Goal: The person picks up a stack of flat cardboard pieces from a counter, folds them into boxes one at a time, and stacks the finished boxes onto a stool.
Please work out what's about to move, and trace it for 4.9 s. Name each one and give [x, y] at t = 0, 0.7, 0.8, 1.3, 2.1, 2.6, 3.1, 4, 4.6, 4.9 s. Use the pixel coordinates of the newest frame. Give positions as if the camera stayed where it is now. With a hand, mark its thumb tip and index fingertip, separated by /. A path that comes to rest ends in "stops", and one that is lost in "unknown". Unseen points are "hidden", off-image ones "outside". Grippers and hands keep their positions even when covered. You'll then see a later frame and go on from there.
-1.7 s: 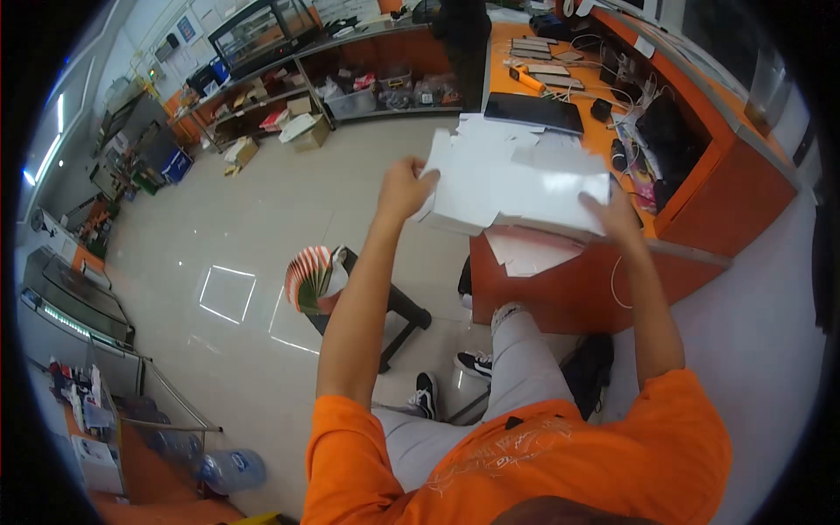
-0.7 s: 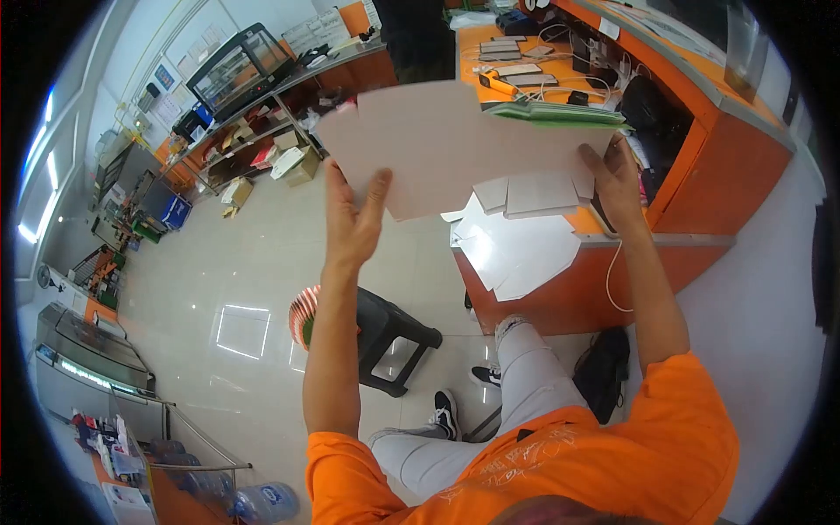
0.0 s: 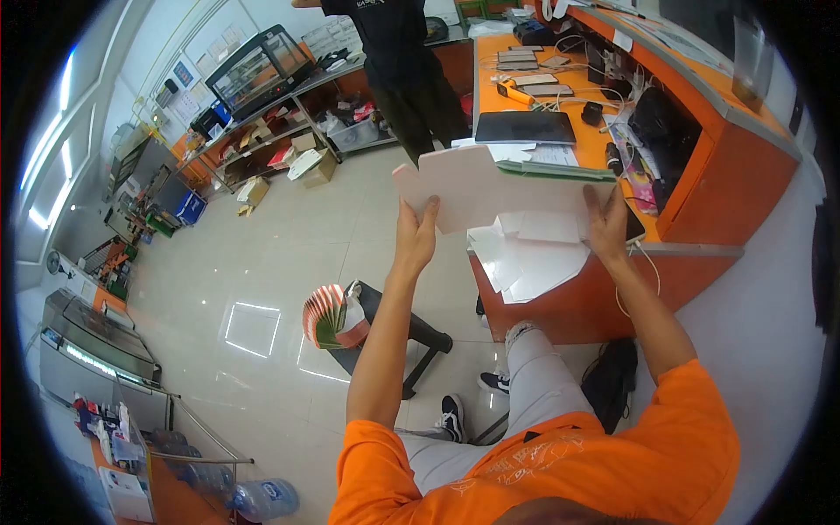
stack of flat white cardboard box blanks: [509, 197] [486, 156] [489, 153] [515, 191] [507, 218] [507, 235] [510, 237] [508, 227] stops
left hand: [436, 198]/[420, 179] [417, 139]/[404, 102] [411, 126]/[399, 102] [431, 183]/[422, 152] [423, 206]/[424, 206] [435, 218]/[422, 215] [440, 220]/[435, 208] [456, 175]/[459, 185] [426, 184]/[444, 203] [442, 191]/[452, 206]
right hand: [589, 188]/[595, 182] [585, 184]/[576, 187] [602, 170]/[590, 166] [603, 199]/[609, 180] [597, 200]/[595, 186] [510, 234]/[517, 218] [478, 257]/[465, 225] stops

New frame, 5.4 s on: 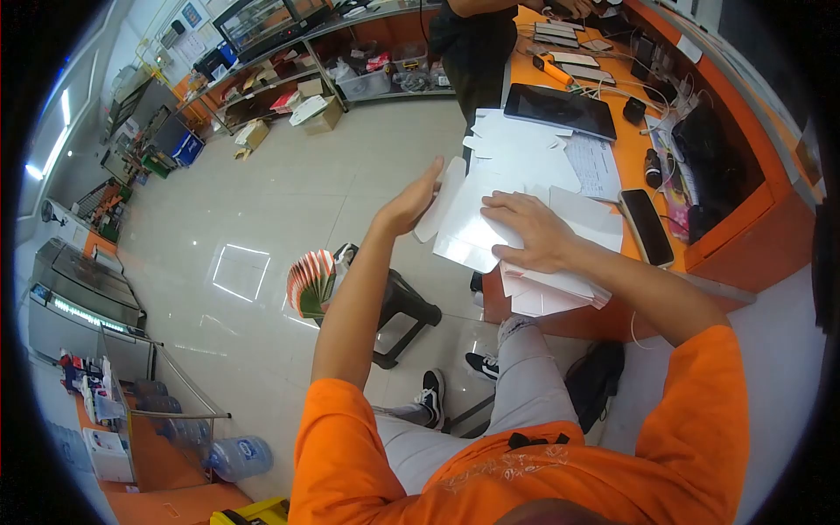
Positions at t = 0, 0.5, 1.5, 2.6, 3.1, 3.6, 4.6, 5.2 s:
stack of flat white cardboard box blanks: [528, 230] [529, 235] [535, 217] [533, 221] [533, 219] [552, 144] [557, 204] [543, 208]
left hand: [443, 170]/[449, 191] [455, 241]/[444, 219] [473, 235]/[469, 229] [493, 194]/[505, 165] [496, 201]/[499, 171] [510, 107]/[507, 67] [502, 158]/[504, 145] [494, 171]/[499, 166]
right hand: [503, 252]/[491, 213] [506, 250]/[494, 221] [498, 240]/[497, 221] [498, 243]/[512, 221] [498, 251]/[515, 233] [613, 163]/[639, 152] [615, 167]/[618, 161] [573, 188]/[575, 165]

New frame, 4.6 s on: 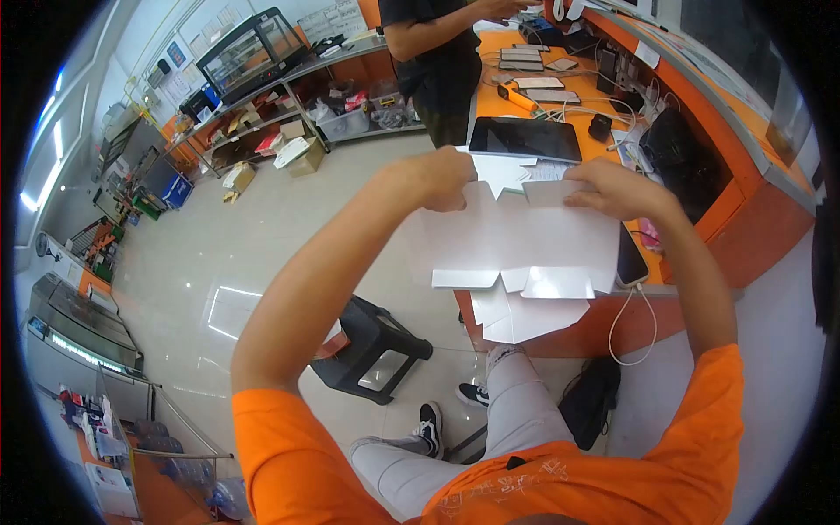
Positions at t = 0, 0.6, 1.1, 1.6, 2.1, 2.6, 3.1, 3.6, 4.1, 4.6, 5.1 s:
stack of flat white cardboard box blanks: [514, 239] [509, 242] [510, 242] [509, 243] [511, 244] [508, 246] [507, 244] [507, 248] [506, 250] [504, 254] [508, 232]
left hand: [458, 201]/[460, 188] [459, 210]/[463, 205] [465, 223]/[463, 215] [494, 235]/[477, 206] [496, 274]/[475, 210] [474, 289]/[475, 208] [481, 279]/[475, 215] [475, 276]/[476, 214] [473, 276]/[477, 210] [469, 276]/[477, 216] [483, 273]/[485, 204]
right hand: [571, 195]/[575, 187] [537, 218]/[538, 194] [537, 220]/[542, 204] [541, 216]/[541, 203] [537, 215]/[537, 204] [533, 221]/[535, 208] [534, 225]/[540, 210] [550, 283]/[543, 211] [552, 277]/[537, 212] [545, 266]/[534, 220] [558, 261]/[553, 202]

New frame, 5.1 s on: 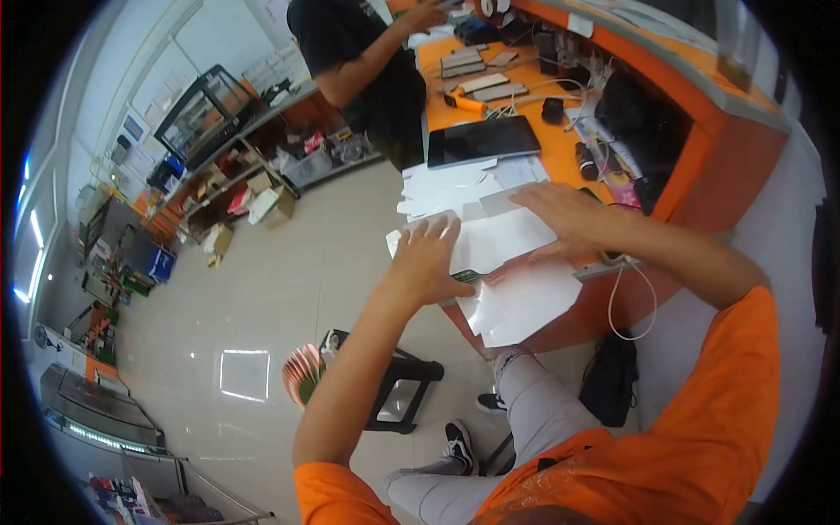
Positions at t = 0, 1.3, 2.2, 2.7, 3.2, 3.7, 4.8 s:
printed orange, green and white cardboard box: hidden [520, 242] [364, 357] [407, 486] [428, 490] [392, 470] [380, 473]
left hand: [466, 287]/[452, 218] [528, 234]/[520, 232] [302, 407]/[295, 404] [451, 497]/[443, 493] [428, 489]/[433, 487] [434, 488]/[432, 480] [423, 492]/[411, 482]
right hand: [538, 256]/[518, 199] [583, 293]/[583, 261] [546, 371]/[571, 306] [452, 482]/[450, 471] [458, 478]/[457, 470] [441, 478]/[443, 474] [424, 488]/[419, 481]

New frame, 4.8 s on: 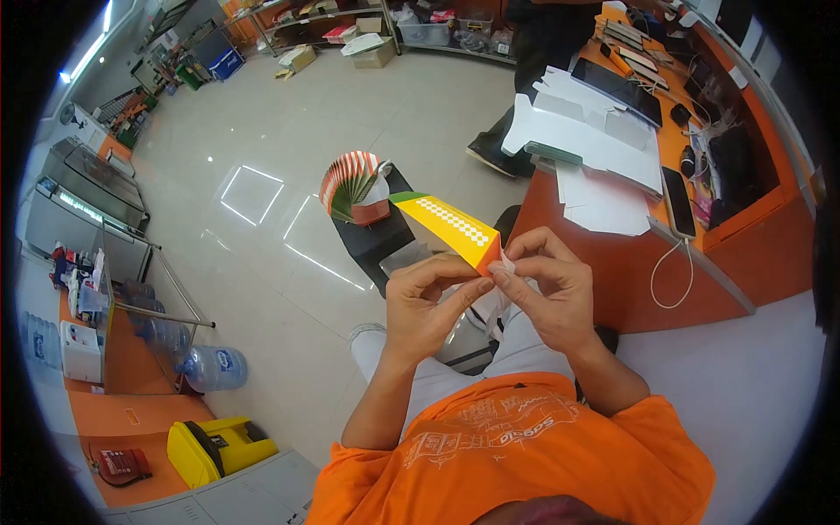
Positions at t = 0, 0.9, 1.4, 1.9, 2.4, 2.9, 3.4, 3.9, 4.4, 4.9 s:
printed orange, green and white cardboard box: [459, 243] [469, 306] [439, 292] [458, 247] [478, 303] [487, 324] [490, 313] [498, 300] [516, 285] [530, 296]
left hand: [487, 289]/[484, 269] [488, 310]/[492, 297] [500, 288]/[489, 266] [458, 242]/[453, 230] [467, 294]/[456, 282] [455, 328]/[447, 324] [451, 325]/[445, 329] [446, 321]/[446, 319] [455, 294]/[452, 289] [456, 286]/[457, 283]
right hand: [500, 278]/[495, 270] [497, 321]/[499, 307] [495, 260]/[500, 254] [494, 283]/[500, 269] [503, 291]/[499, 284] [473, 317]/[477, 310] [470, 319]/[472, 314] [459, 320]/[458, 310] [468, 291]/[465, 274] [474, 299]/[478, 275]

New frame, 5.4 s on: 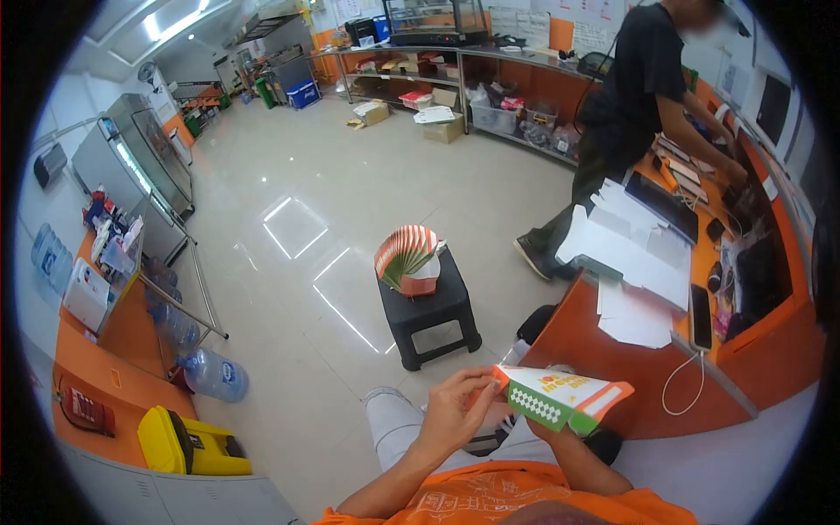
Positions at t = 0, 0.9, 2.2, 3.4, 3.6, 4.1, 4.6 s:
printed orange, green and white cardboard box: [551, 398] [545, 406] [444, 382] [441, 420] [431, 391] [423, 386] [431, 412]
left hand: [496, 387]/[497, 379] [495, 408]/[499, 390] [464, 371]/[461, 378] [486, 420]/[485, 401] [466, 401]/[464, 377] [459, 383]/[452, 362] [468, 407]/[464, 389]
right hand: [541, 384]/[525, 374] [503, 404]/[504, 395] [483, 380]/[487, 380] [531, 411]/[525, 403] [518, 397]/[516, 389] [498, 386]/[500, 379] [489, 405]/[488, 398]

